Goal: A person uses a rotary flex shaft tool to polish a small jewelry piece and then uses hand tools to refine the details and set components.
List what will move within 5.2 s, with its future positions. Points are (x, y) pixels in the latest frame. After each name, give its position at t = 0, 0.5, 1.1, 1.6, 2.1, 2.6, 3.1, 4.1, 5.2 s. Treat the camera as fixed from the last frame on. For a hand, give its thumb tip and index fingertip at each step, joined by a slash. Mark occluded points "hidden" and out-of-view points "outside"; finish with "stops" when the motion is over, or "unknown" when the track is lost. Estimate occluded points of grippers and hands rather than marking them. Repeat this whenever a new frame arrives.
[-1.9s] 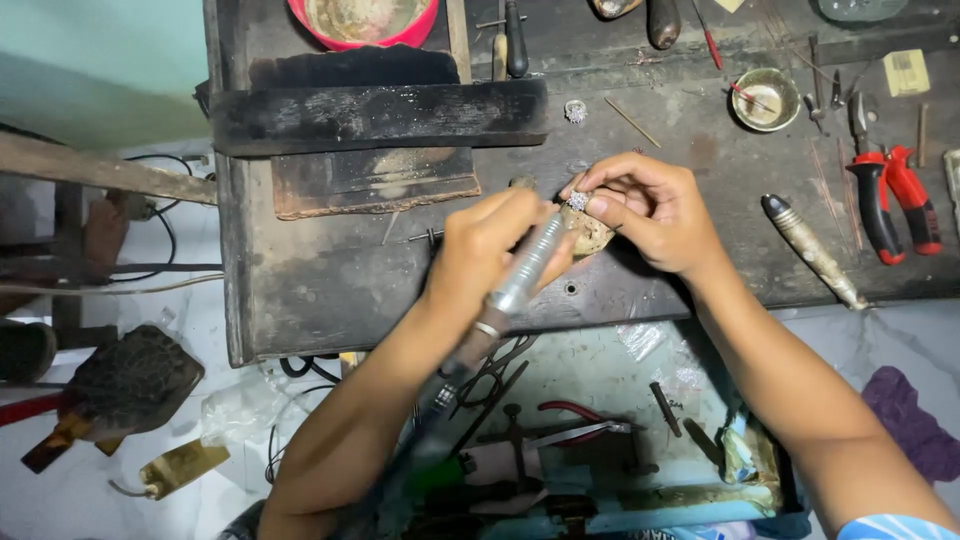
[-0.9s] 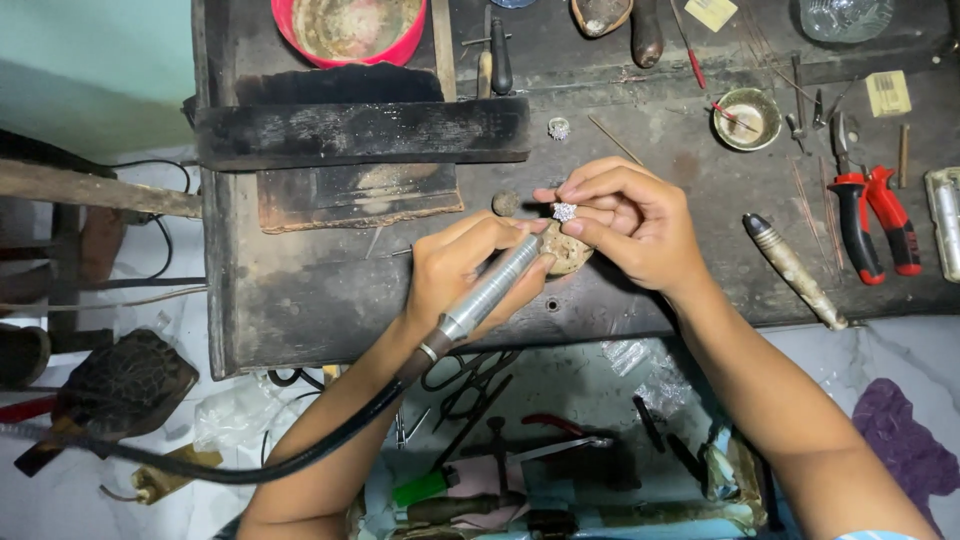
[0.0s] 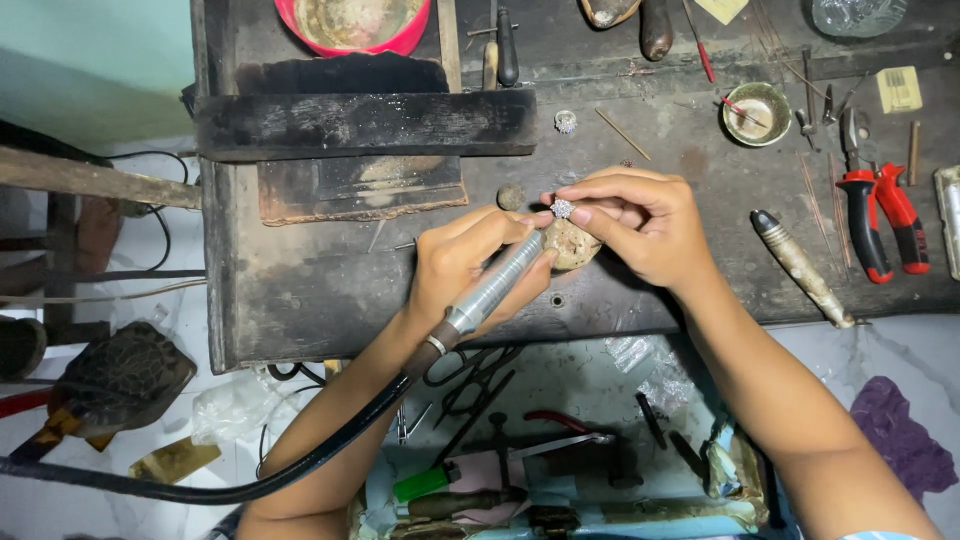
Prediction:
silver flex shaft rotary handpiece: (492, 287) (493, 284) (509, 276) (511, 278) (515, 269) (515, 268) (452, 267) (462, 249) (476, 264)
silver flower-shaped ring: (561, 208) (560, 209) (559, 206) (562, 204) (560, 207) (564, 206) (567, 209) (574, 192) (571, 203)
left hand: (552, 248)/(528, 242) (553, 248)/(529, 242) (562, 243)/(539, 239) (565, 242)/(539, 242) (574, 244)/(541, 237) (575, 247)/(543, 240) (538, 223)/(512, 224) (539, 225)/(514, 211) (547, 236)/(518, 227)
right hand: (573, 213)/(568, 194) (571, 212)/(566, 194) (571, 211)/(566, 194) (573, 210)/(568, 193) (571, 210)/(566, 193) (575, 209)/(567, 193) (575, 210)/(568, 195) (573, 206)/(579, 162) (578, 214)/(579, 194)

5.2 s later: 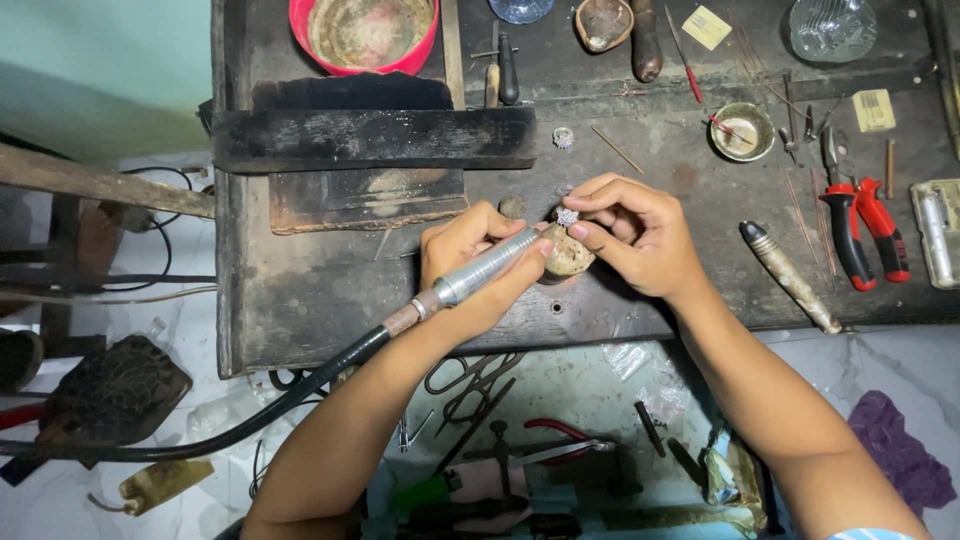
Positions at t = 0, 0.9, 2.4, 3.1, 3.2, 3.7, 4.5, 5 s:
silver flex shaft rotary handpiece: (478, 270) (498, 287) (485, 278) (494, 283) (493, 282) (496, 284) (497, 256) (517, 262)
left hand: (545, 245)/(519, 236) (551, 250)/(530, 242) (546, 248)/(525, 246) (554, 253)/(525, 248) (549, 252)/(522, 250) (553, 257)/(526, 251) (556, 247)/(530, 242) (566, 253)/(538, 250)
right hand: (573, 228)/(574, 210) (566, 228)/(576, 227) (573, 225)/(580, 220) (571, 229)/(575, 214) (571, 228)/(576, 216) (572, 232)/(579, 219) (574, 232)/(589, 240) (576, 229)/(590, 242)

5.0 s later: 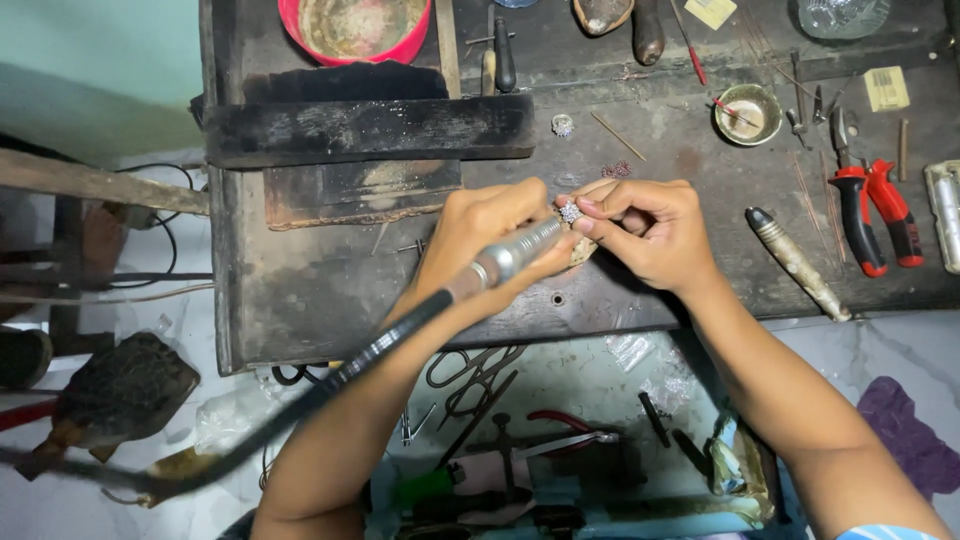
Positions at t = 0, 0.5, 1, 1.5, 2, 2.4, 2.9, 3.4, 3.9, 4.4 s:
silver flex shaft rotary handpiece: (513, 253) (474, 272) (497, 286) (501, 287) (509, 277) (517, 289) (467, 262) (465, 325) (470, 328) (472, 330)
silver flower-shaped ring: (570, 213) (572, 210) (571, 211) (572, 211) (571, 212) (569, 211) (588, 207) (608, 283) stops
left hand: (565, 244)/(536, 241) (537, 246)/(521, 245) (553, 252)/(528, 249) (557, 251)/(532, 248) (562, 249)/(538, 243) (565, 248)/(544, 253) (548, 244)/(530, 227) (554, 318)/(531, 280) (557, 328)/(537, 282) (565, 330)/(546, 284)
right hand: (576, 217)/(591, 230) (585, 217)/(591, 209) (586, 219)/(593, 213) (587, 221)/(595, 212) (579, 223)/(592, 217) (576, 221)/(590, 215) (583, 212)/(591, 191) (610, 297)/(625, 277) (613, 308)/(630, 282) (616, 306)/(630, 278)

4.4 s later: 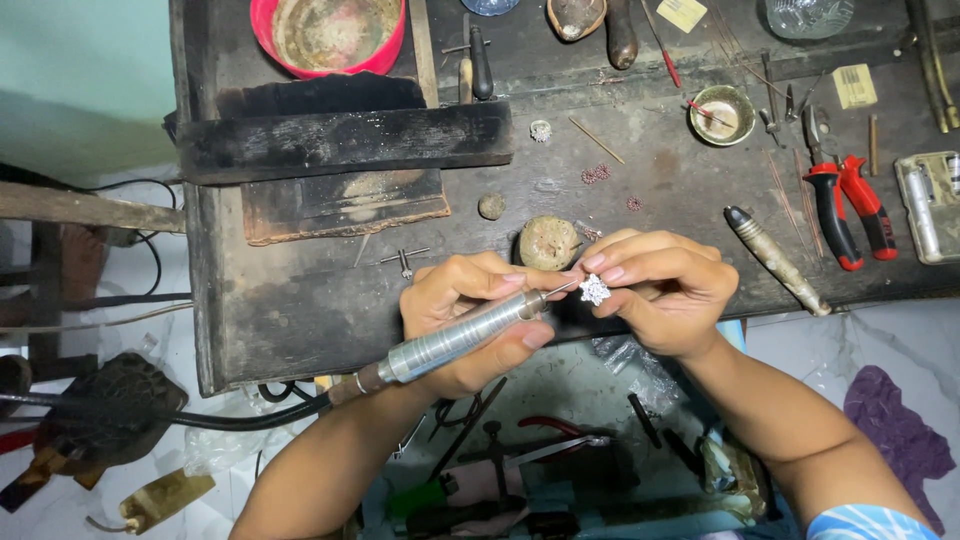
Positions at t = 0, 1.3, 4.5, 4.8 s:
silver flex shaft rotary handpiece: (454, 339) (456, 336) (429, 247) (429, 247)
silver flower-shaped ring: (594, 289) (590, 289) (592, 228) (589, 241)
right hand: (599, 308)/(612, 280) (597, 308)/(609, 279) (589, 257)/(618, 194) (585, 271)/(618, 209)

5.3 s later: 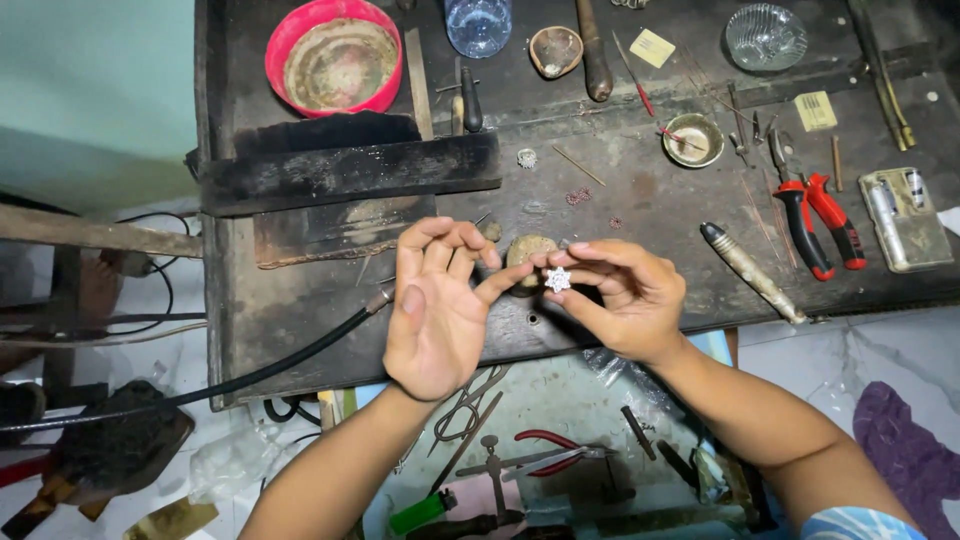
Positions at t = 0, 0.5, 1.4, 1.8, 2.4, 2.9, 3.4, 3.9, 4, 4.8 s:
silver flower-shaped ring: (557, 279) (565, 276) (557, 293) (553, 303) (551, 306) (554, 311) (551, 310) (544, 310) (545, 310) (544, 318)
left hand: (425, 291)/(444, 224) (494, 313)/(461, 230) (536, 309)/(496, 262) (550, 319)/(511, 279) (538, 311)/(512, 292) (538, 310)/(540, 307) (532, 305)/(539, 305) (529, 303)/(531, 299) (526, 303)/(531, 300) (526, 314)/(531, 304)
right hand: (562, 302)/(579, 252) (554, 294)/(579, 244) (553, 309)/(575, 267) (552, 318)/(574, 279) (561, 317)/(578, 285) (557, 323)/(566, 300) (562, 323)/(570, 290) (550, 323)/(562, 302) stops

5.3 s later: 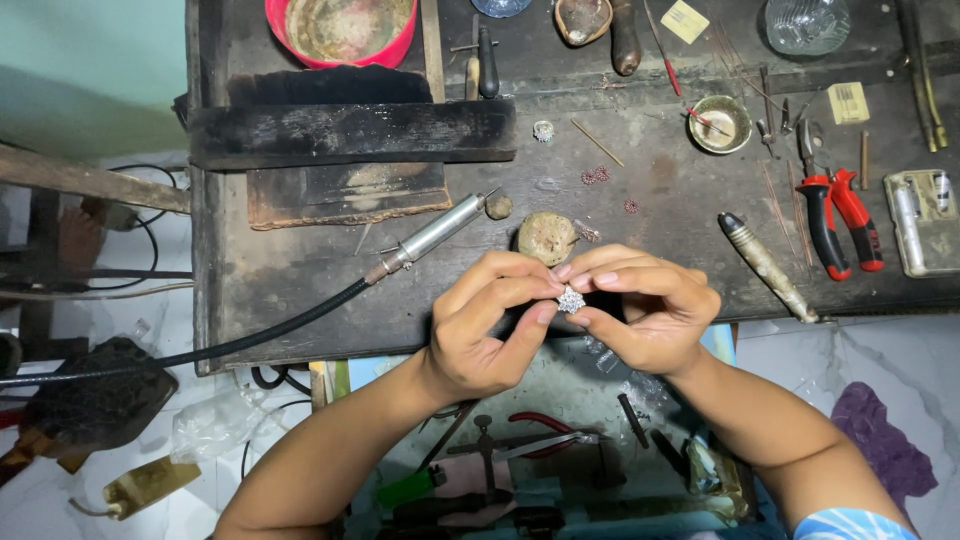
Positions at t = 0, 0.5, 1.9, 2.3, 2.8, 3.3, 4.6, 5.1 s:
silver flex shaft rotary handpiece: (437, 231) (437, 231) (394, 248) (430, 239) (457, 307) (481, 341) (466, 193) (468, 197)
silver flower-shaped ring: (570, 301) (571, 302) (581, 280) (579, 274) (595, 264) (608, 248) (566, 212) (567, 213)
left hand: (551, 298)/(558, 290) (551, 301)/(557, 290) (424, 257)/(453, 243) (440, 271)/(395, 242) (475, 348)/(454, 329) (497, 360)/(486, 323) (511, 197)/(482, 173) (513, 202)/(483, 178)
right hand: (565, 312)/(592, 283) (565, 316)/(591, 287) (582, 298)/(601, 280) (580, 293)/(597, 278) (595, 285)/(615, 272) (606, 268)/(626, 254) (572, 220)/(577, 206) (569, 220)/(573, 206)

